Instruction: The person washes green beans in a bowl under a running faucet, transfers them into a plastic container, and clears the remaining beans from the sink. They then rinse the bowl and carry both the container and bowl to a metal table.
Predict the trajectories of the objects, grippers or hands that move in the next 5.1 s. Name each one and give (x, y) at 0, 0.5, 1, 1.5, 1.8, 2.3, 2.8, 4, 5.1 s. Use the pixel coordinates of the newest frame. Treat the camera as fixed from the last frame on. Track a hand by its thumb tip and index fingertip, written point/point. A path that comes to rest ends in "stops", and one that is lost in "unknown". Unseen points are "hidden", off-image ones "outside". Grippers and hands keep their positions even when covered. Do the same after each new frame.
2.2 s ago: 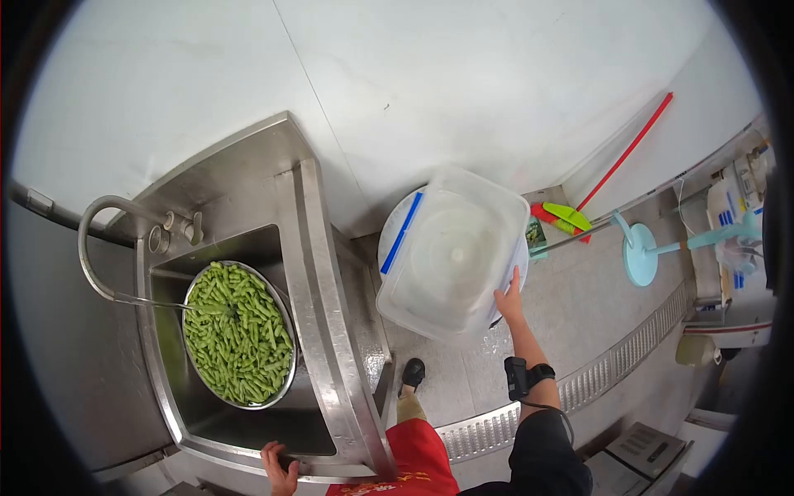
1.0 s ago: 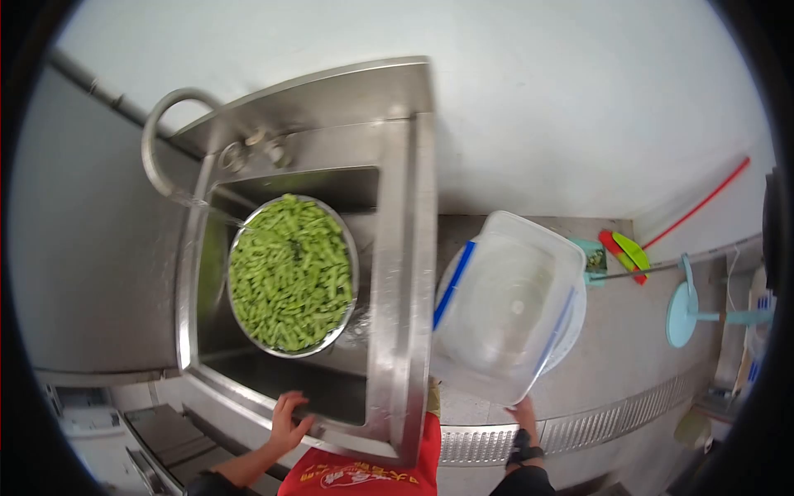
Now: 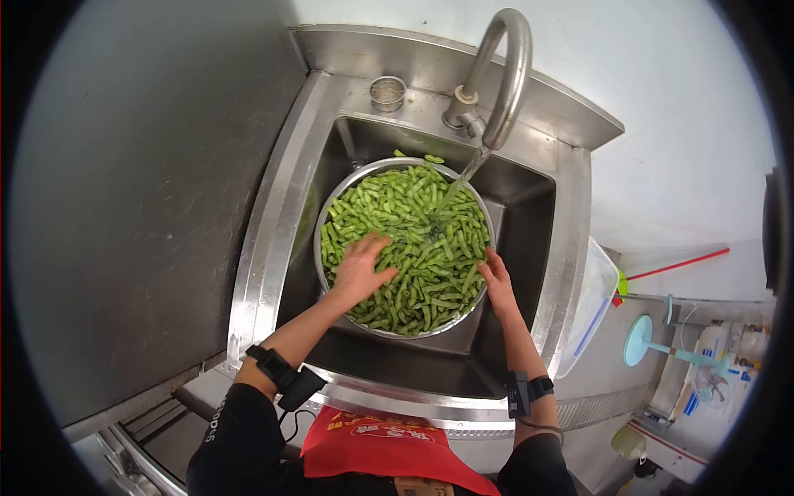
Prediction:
handful of green beans: hidden (409, 289) (414, 283) (407, 289) (413, 287) (418, 278) (485, 286) (581, 310) (581, 310)
left hand: (393, 272)/(384, 237) (383, 260)/(350, 239) (409, 267)/(407, 245) (383, 246)/(358, 264) (402, 254)/(389, 252) (404, 257)/(387, 244) (501, 269)/(486, 254) (439, 317)/(442, 271) (397, 250)/(379, 237)
right hand: (481, 263)/(488, 250) (446, 264)/(464, 259) (435, 268)/(440, 242) (444, 258)/(445, 267) (445, 259)/(446, 261) (444, 261)/(449, 247) (533, 273)/(524, 257) (617, 316)/(616, 306) (424, 256)/(442, 248)

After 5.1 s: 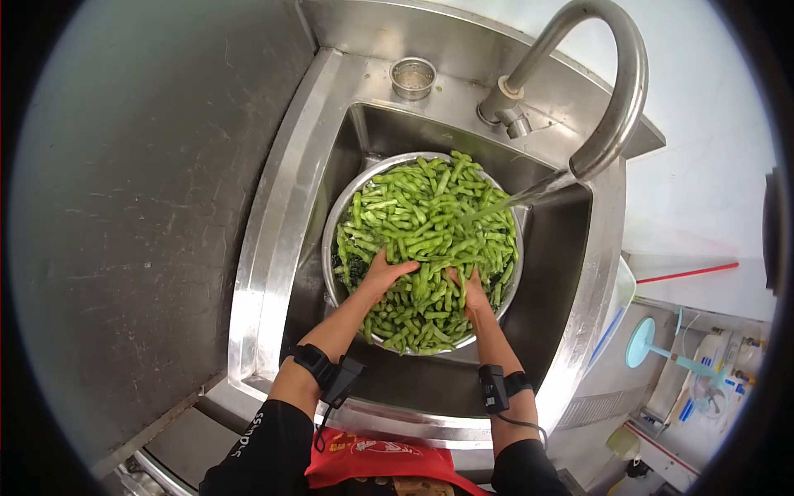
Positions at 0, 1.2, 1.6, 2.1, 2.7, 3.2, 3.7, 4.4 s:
handful of green beans: (429, 279) (425, 297) (441, 310) (578, 327) (635, 342) hidden hidden hidden
left hand: (421, 263)/(396, 243) (418, 267)/(392, 257) (430, 290)/(386, 273) (591, 323)/(538, 282) (653, 333)/(634, 318) (510, 287)/(508, 254) (438, 305)/(434, 274) (397, 280)/(416, 251)
right hand: (448, 268)/(466, 256) (461, 268)/(455, 259) (484, 283)/(474, 263) (621, 311)/(606, 289) (660, 339)/(645, 328) (655, 335)/(648, 320) (483, 274)/(510, 234) (444, 310)/(459, 269)

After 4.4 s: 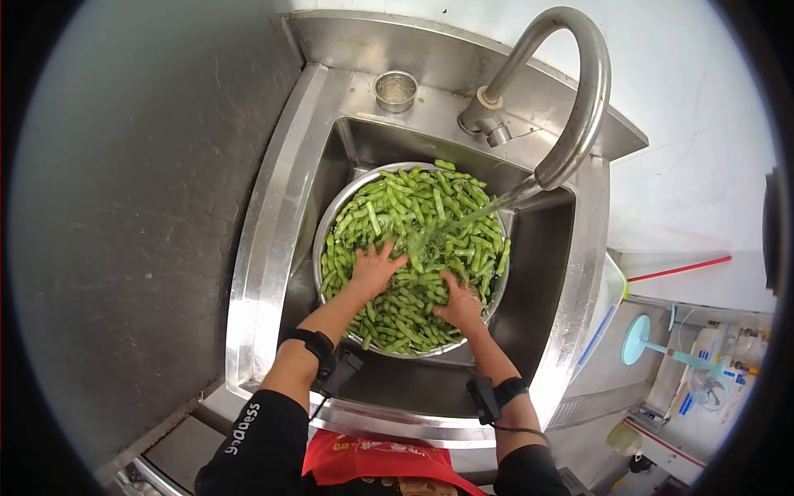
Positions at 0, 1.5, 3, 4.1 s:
handful of green beans: (409, 304) (433, 316) (635, 347) hidden
left hand: (386, 286)/(403, 258) (432, 286)/(410, 265) (642, 325)/(635, 306) (404, 271)/(391, 243)
right hand: (432, 314)/(446, 274) (473, 272)/(458, 259) (664, 330)/(654, 321) (443, 298)/(445, 271)

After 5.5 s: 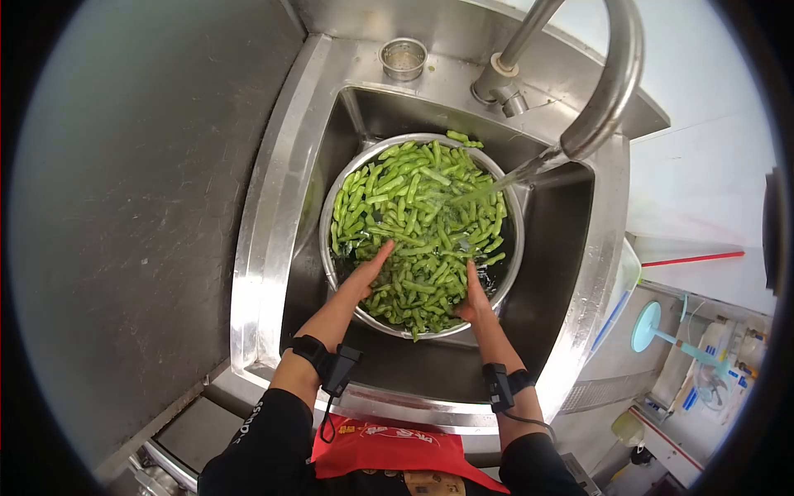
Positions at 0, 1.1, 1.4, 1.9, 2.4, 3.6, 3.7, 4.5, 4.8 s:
handful of green beans: (419, 288) (448, 309) (438, 309) (602, 322) (647, 340) hidden hidden hidden hidden
handful of green beans: hidden hidden hidden hidden hidden (436, 268) (440, 269) (429, 210) (412, 268)
left hand: (394, 243)/(378, 255) (426, 282)/(401, 267) (421, 285)/(390, 271) (621, 303)/(597, 278) (667, 322)/(653, 308) (425, 271)/(414, 247) (424, 272)/(416, 251) (424, 218)/(407, 181) (396, 256)/(397, 208)
right hand: (470, 260)/(449, 265) (493, 274)/(475, 261) (481, 272)/(464, 259) (652, 292)/(631, 272) (674, 319)/(662, 309) (448, 253)/(464, 235) (453, 256)/(461, 239) (449, 199)/(463, 202) (444, 258)/(438, 238)

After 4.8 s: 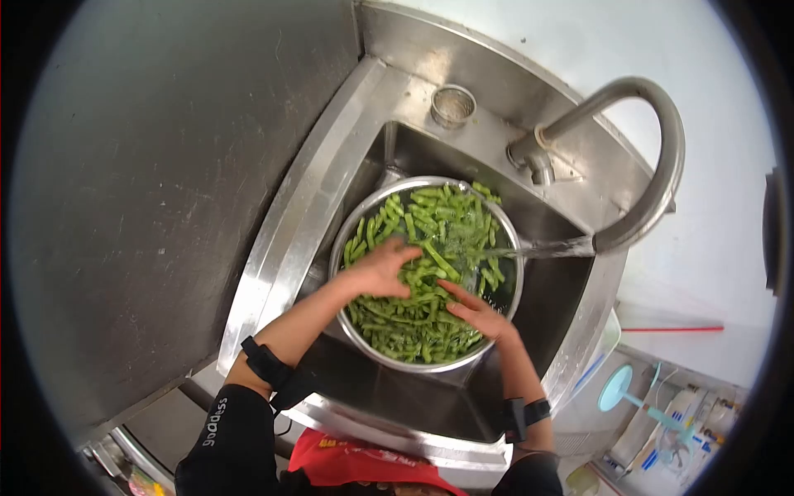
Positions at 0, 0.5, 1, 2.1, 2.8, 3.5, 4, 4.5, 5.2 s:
handful of green beans: (419, 308) (415, 323) (436, 317) (569, 381) (613, 388) hidden hidden hidden hidden
handful of green beans: hidden hidden hidden hidden hidden hidden (424, 309) (412, 334) (422, 332)
left hand: (408, 294)/(416, 248) (407, 278)/(380, 284) (432, 284)/(414, 279) (584, 365)/(564, 337) (628, 390)/(609, 371) (417, 306)/(370, 288) (405, 276)/(381, 262) (396, 291)/(371, 259) (424, 295)/(420, 289)
right hand: (452, 304)/(448, 283) (467, 302)/(446, 307) (479, 289)/(458, 280) (620, 361)/(594, 353) (636, 373)/(622, 363) (600, 361)/(589, 344) (473, 287)/(474, 277) (487, 300)/(492, 287) (451, 304)/(434, 298)

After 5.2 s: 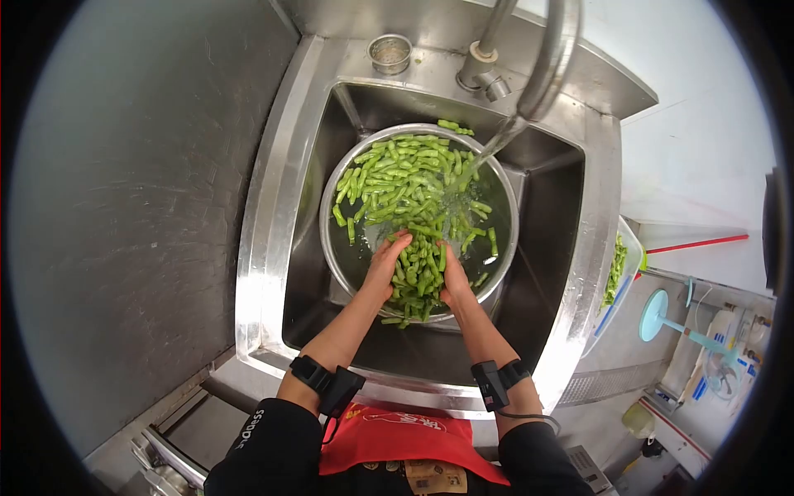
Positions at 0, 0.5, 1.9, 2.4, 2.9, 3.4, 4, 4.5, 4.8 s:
handful of green beans: (417, 275) (435, 297) hidden hidden hidden hidden hidden hidden hidden
handful of green beans: hidden hidden hidden (421, 219) (423, 216) (407, 259) (409, 281) (428, 265) (446, 310)
left hand: (408, 236)/(408, 233) (414, 265)/(421, 261) (471, 235)/(468, 226) (345, 171)/(353, 174) (424, 177)/(417, 171) (398, 203)/(389, 186) (401, 243)/(394, 254) (426, 244)/(419, 233) (444, 281)/(435, 276)
right hand: (442, 242)/(426, 241) (453, 261)/(437, 260) (644, 276)/(629, 259) (499, 189)/(498, 181) (447, 170)/(444, 165) (472, 211)/(466, 203) (437, 250)/(421, 257) (452, 239)/(437, 232) (471, 277)/(457, 274)

